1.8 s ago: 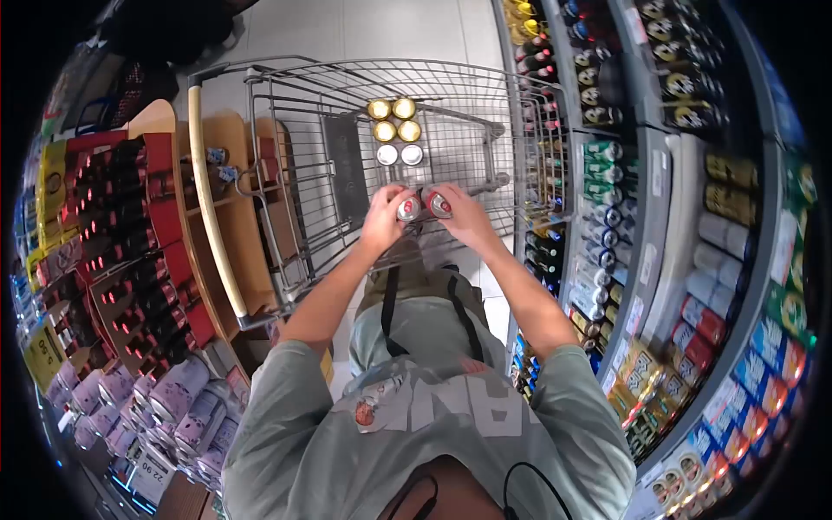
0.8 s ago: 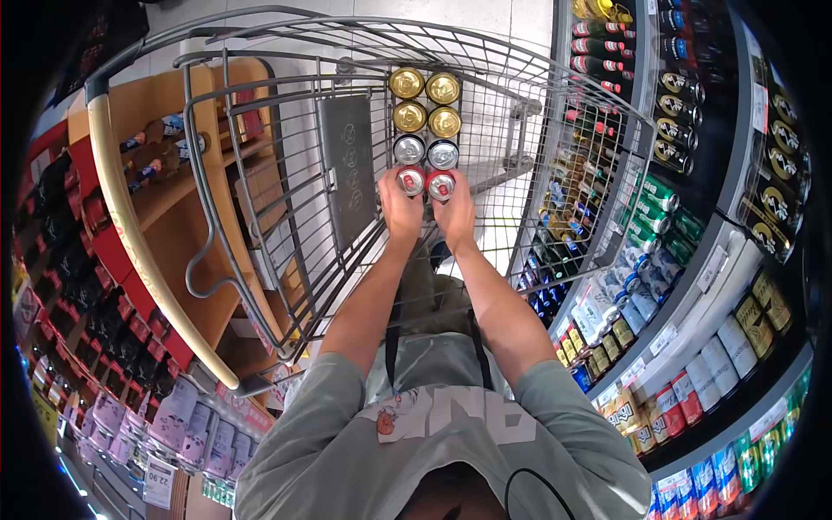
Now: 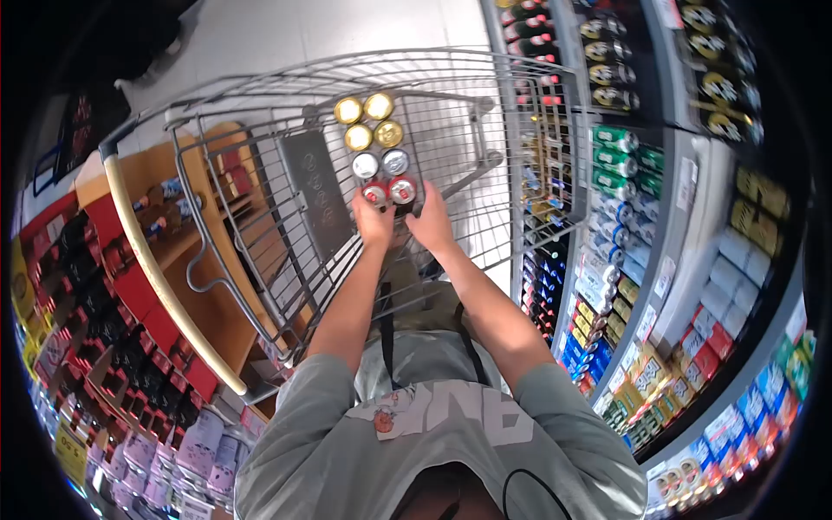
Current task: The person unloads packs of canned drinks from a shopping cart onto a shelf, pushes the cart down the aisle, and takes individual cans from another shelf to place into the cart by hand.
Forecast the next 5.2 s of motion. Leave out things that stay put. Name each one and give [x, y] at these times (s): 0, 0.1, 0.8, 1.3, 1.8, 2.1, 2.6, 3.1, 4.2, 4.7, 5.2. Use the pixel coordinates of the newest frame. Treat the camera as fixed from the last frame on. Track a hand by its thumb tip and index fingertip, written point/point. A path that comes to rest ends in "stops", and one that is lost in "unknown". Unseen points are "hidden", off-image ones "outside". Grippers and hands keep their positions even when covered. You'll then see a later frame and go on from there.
gold can with silver lid: [653, 364] [653, 364] [653, 364] [653, 364] [653, 364] [653, 364] [653, 368] [653, 367] [561, 335] [403, 277] [383, 228]
gold can with silver lid: [644, 380] [644, 380] [644, 380] [644, 380] [644, 380] [644, 380] [645, 382] [640, 365] [595, 415] [547, 368] [425, 225]
left hand: [392, 208]/[358, 187] [391, 205]/[357, 182] [388, 200]/[359, 185] [371, 200]/[345, 192] [582, 366]/[590, 364] [642, 407]/[653, 404] [656, 400]/[671, 392] [652, 390]/[665, 390] [562, 382]/[592, 352] [408, 317]/[418, 285] [380, 260]/[388, 236]
right hand: [410, 215]/[428, 179] [430, 218]/[447, 188] [490, 285]/[494, 270] [526, 346]/[515, 347] [583, 422]/[568, 428] [615, 437]/[599, 442] [660, 419]/[661, 414] [642, 397]/[667, 382] [602, 460]/[622, 440] [556, 423]/[573, 408] [425, 247]/[431, 217]

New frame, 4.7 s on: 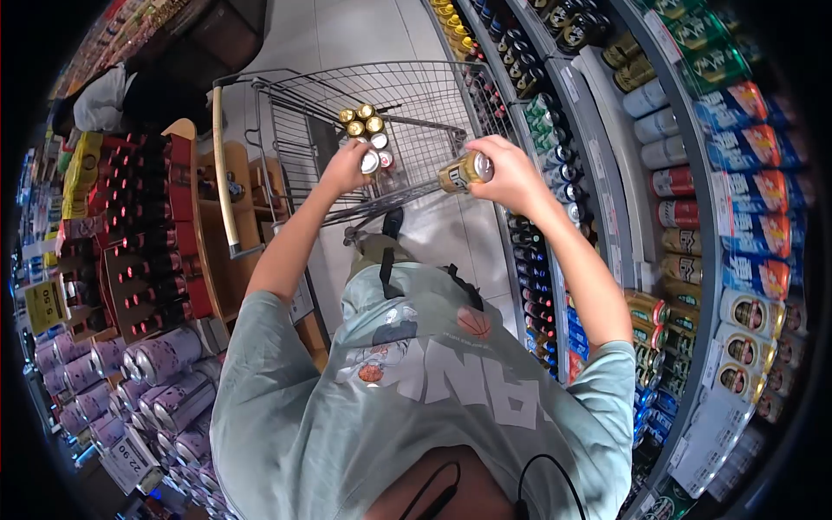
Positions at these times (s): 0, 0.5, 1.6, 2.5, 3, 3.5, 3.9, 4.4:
gold can with silver lid: [369, 164] [379, 201] [384, 211] [383, 209] [375, 202] [365, 201] stops
gold can with silver lid: [465, 172] [399, 173] [397, 195] [393, 192] [391, 200] stops
wire shopping cart: [368, 149] [368, 149] [368, 149] [368, 149] [368, 149] [378, 133] [384, 142] [382, 153]
left hand: [369, 181]/[372, 147] [366, 199]/[371, 179] [366, 185]/[367, 171] [370, 178]/[370, 166] [373, 176]/[370, 157] [413, 197]/[413, 202] [408, 200]/[401, 207] [433, 209]/[430, 190]
right hand: [475, 183]/[471, 147] [390, 165]/[393, 147] [380, 184]/[395, 170] [378, 184]/[395, 167] [388, 155]/[393, 142] [399, 316]/[391, 309] [454, 352]/[448, 353] [496, 367]/[490, 361]

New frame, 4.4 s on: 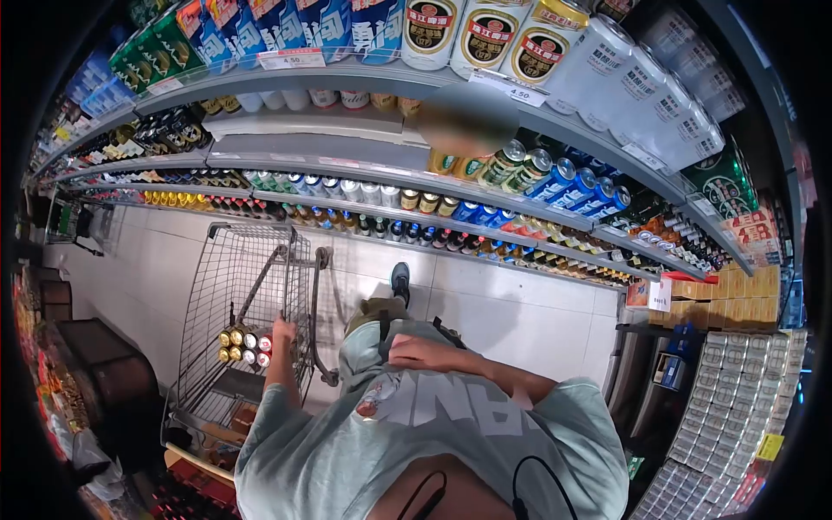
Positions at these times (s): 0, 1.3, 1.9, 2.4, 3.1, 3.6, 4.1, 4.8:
gold can with red rim and green tab: [446, 156] [442, 149] [417, 178] [280, 314] [251, 303] stops
gold can with red rim and green tab: [473, 164] [466, 160] [449, 190] [306, 309] [264, 292] [257, 288] stops
left hand: [295, 318]/[281, 311] [326, 284]/[323, 273] [360, 307]/[352, 297] [305, 338]/[323, 316] [261, 309]/[263, 286] [254, 310]/[247, 292] [257, 311]/[252, 294] [256, 311]/[259, 289]
right hand: [393, 366]/[390, 365] [442, 159]/[441, 122] [424, 193]/[409, 146] [291, 324]/[258, 299] [253, 306]/[237, 301] [252, 304]/[238, 305] [252, 306]/[236, 308] [257, 297]/[237, 292]

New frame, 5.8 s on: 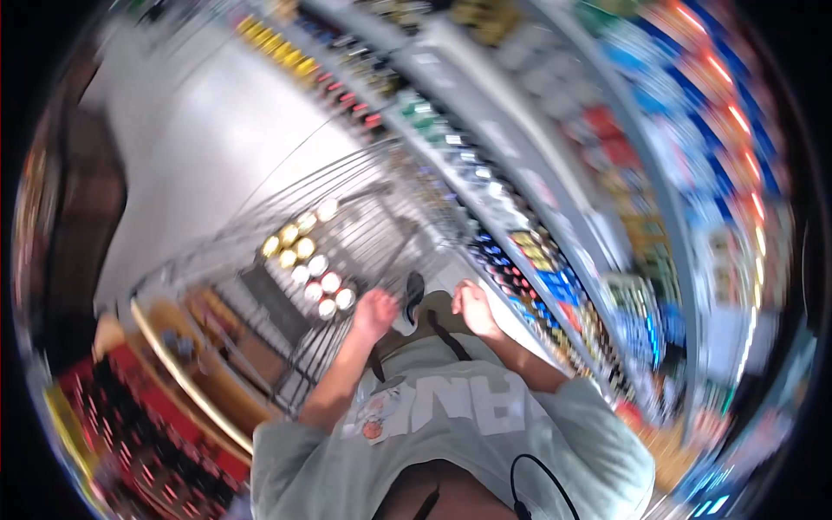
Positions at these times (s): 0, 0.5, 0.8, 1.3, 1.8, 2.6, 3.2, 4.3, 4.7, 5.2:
pale green can: [612, 277] [612, 277] [612, 277] [614, 277] [612, 278] [619, 285] [548, 258] [325, 241] [321, 240] [318, 239]
pale green can: hidden [640, 306] [640, 306] [639, 305] [632, 299] [634, 299] [601, 320] [343, 229] stops
left hand: [375, 288]/[378, 294] [558, 285]/[559, 284] [650, 324]/[649, 307] [632, 304]/[655, 292] [629, 301]/[651, 290] [631, 309]/[654, 294] [552, 289]/[575, 259] [330, 249]/[327, 231] [326, 244]/[322, 229] [324, 242]/[317, 225]
right hand: [461, 286]/[453, 295] [592, 339]/[597, 333] [648, 339]/[655, 334] [640, 318]/[656, 290] [634, 311]/[645, 287] [636, 315]/[645, 290] [614, 336]/[615, 310] [341, 237]/[339, 216] stops

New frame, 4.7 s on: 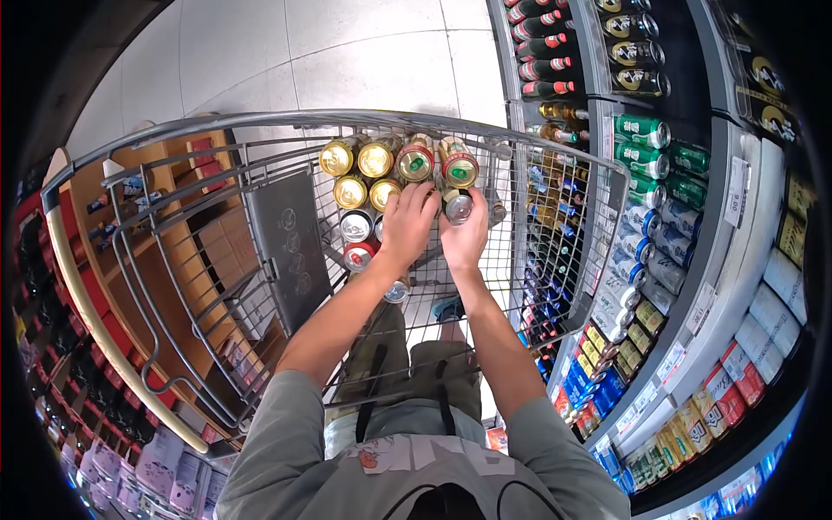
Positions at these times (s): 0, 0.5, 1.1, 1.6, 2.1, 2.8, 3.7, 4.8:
blue can: [608, 465] [608, 465] [608, 465] [608, 465] [608, 465] [610, 453] [571, 414] [419, 222]
blue can: [601, 471] [601, 471] [601, 471] [601, 471] [601, 471] [605, 460] [595, 457] [454, 227]
left hand: [425, 214]/[437, 194] [425, 211]/[436, 185] [445, 284]/[455, 267] [551, 404]/[555, 394] [583, 470]/[590, 467] [601, 473]/[622, 469] [567, 485]/[596, 485] [424, 249]/[435, 225]
right hand: [445, 212]/[471, 189] [441, 213]/[477, 186] [476, 256]/[519, 233] [549, 448]/[549, 437] [580, 495]/[585, 490] [594, 486]/[618, 481] [589, 515]/[613, 506] [451, 253]/[465, 226]

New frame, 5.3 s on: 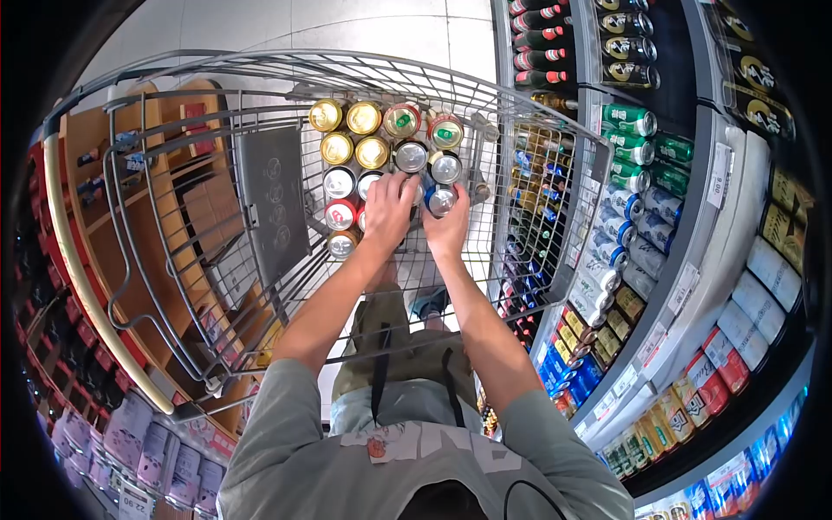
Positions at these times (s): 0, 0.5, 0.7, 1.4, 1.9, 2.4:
blue can: [402, 192] [400, 186] [392, 173] stops
blue can: [439, 199] [434, 195] [422, 183] stops
wire shopping cart: [351, 201] [351, 201] [351, 201] [367, 240] [384, 274] [396, 325]
left hand: [406, 201]/[417, 177] [413, 217]/[423, 187] [423, 268]/[423, 244] [393, 358]/[368, 329] [405, 378]/[375, 353] [412, 401]/[386, 392]
right hand: [423, 208]/[457, 185] [427, 217]/[469, 189] [460, 234]/[470, 220] [499, 311]/[493, 314] [486, 419]/[486, 415] [513, 453]/[509, 450]

